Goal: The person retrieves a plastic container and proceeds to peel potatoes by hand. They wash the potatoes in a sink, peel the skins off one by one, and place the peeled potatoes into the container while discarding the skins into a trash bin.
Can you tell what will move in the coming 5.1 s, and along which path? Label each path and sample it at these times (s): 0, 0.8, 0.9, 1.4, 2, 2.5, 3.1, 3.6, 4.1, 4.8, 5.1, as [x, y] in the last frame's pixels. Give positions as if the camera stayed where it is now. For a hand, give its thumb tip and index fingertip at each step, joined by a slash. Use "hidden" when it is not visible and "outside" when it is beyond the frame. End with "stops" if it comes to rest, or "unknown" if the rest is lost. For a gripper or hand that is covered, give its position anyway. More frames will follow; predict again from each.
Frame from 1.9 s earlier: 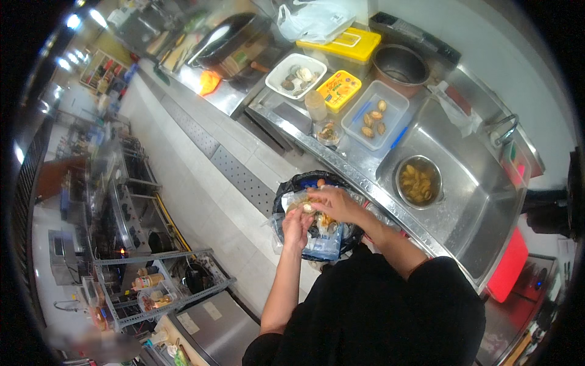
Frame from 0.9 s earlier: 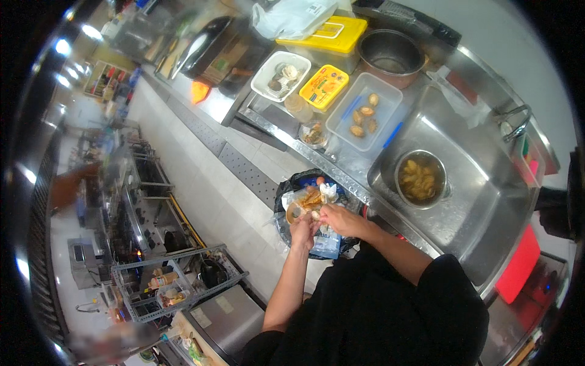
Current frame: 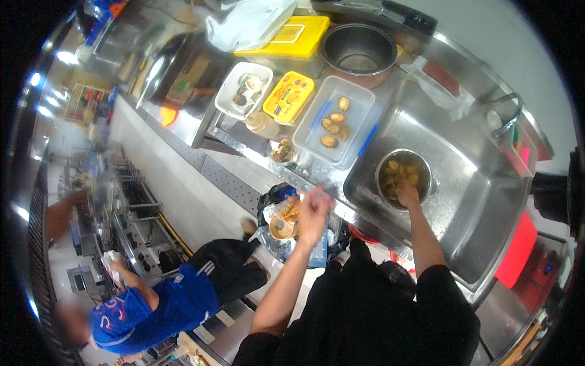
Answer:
small yellowish-brown potato: hidden hidden [401, 196] [293, 213] hidden hidden [278, 217] [290, 215] [297, 210] [297, 211] [289, 220]
left hand: [325, 201]/[320, 192] [339, 243]/[338, 237] [343, 243]/[342, 235] [269, 222]/[281, 214] [250, 238]/[257, 234] [249, 238]/[257, 234] [245, 236]/[257, 235] [252, 234]/[261, 238] [279, 234]/[289, 238] [280, 232]/[285, 232] [269, 230]/[276, 229]
right hand: [397, 187]/[402, 182] [400, 194]/[409, 185] [394, 194]/[400, 187] [282, 240]/[276, 232] [254, 235]/[246, 243] [255, 241]/[254, 240] [262, 241]/[260, 234] [272, 239]/[273, 232] [281, 234]/[282, 225] [285, 232]/[286, 228] [285, 233]/[288, 232]

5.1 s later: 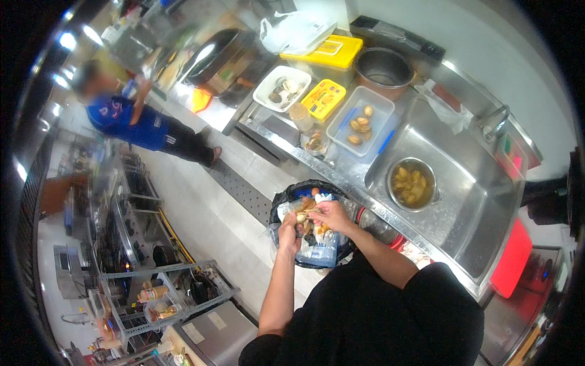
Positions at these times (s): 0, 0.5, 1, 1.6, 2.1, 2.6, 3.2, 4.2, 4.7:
small yellowish-brown potato: [303, 217] [282, 224] [301, 222] [297, 223] [321, 228] [343, 167] [363, 101] stops
left hand: [293, 213]/[299, 213] [274, 222]/[283, 221] [295, 215]/[302, 218] [292, 218]/[298, 221] [314, 224]/[318, 231] [299, 231]/[293, 233] [315, 268]/[310, 270] [332, 253]/[328, 249] [319, 205]/[324, 197]
right hand: [311, 214]/[312, 214] [316, 174]/[318, 174] [307, 222]/[306, 217] [316, 224]/[316, 221] [318, 236]/[317, 227] [371, 151]/[378, 137] [400, 203]/[407, 198] [402, 179]/[407, 182] [322, 206]/[321, 206]

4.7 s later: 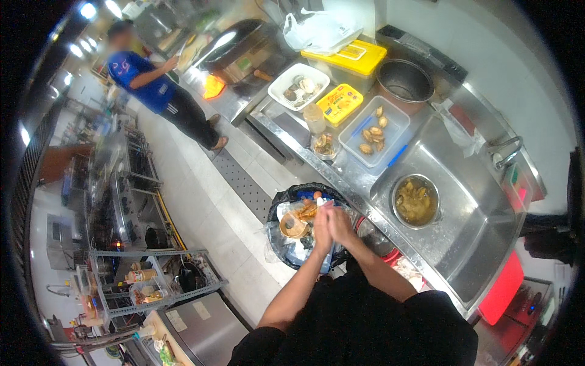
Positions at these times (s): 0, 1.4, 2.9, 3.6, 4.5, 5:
left hand: [321, 211]/[327, 203] [268, 219]/[285, 212] [282, 220]/[296, 215] [282, 218]/[294, 216] [295, 225]/[294, 215] [297, 226]/[290, 213]
right hand: [324, 213]/[322, 213] [275, 226]/[276, 227] [286, 226]/[286, 228] [282, 225]/[284, 221] [296, 235]/[300, 227] [300, 227]/[304, 223]

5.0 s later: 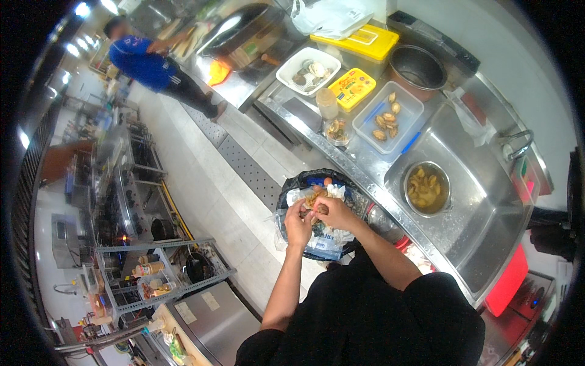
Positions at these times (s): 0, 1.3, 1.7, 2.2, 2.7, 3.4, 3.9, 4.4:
small yellowish-brown potato: [320, 209] [327, 205] [322, 202] [321, 206] [311, 208] [297, 199] [303, 204] [311, 209]
left hand: [311, 213]/[304, 200] [308, 207]/[313, 208] [315, 208]/[317, 203] [315, 204]/[319, 203] [304, 203]/[309, 203] [295, 191]/[299, 201] [297, 198]/[301, 204] [302, 200]/[307, 209]
right hand: [315, 215]/[319, 210] [321, 210]/[324, 206] [320, 208]/[325, 194] [319, 208]/[319, 203] [321, 202]/[322, 202] [314, 180]/[308, 170] [310, 209]/[311, 204] [315, 218]/[312, 201]

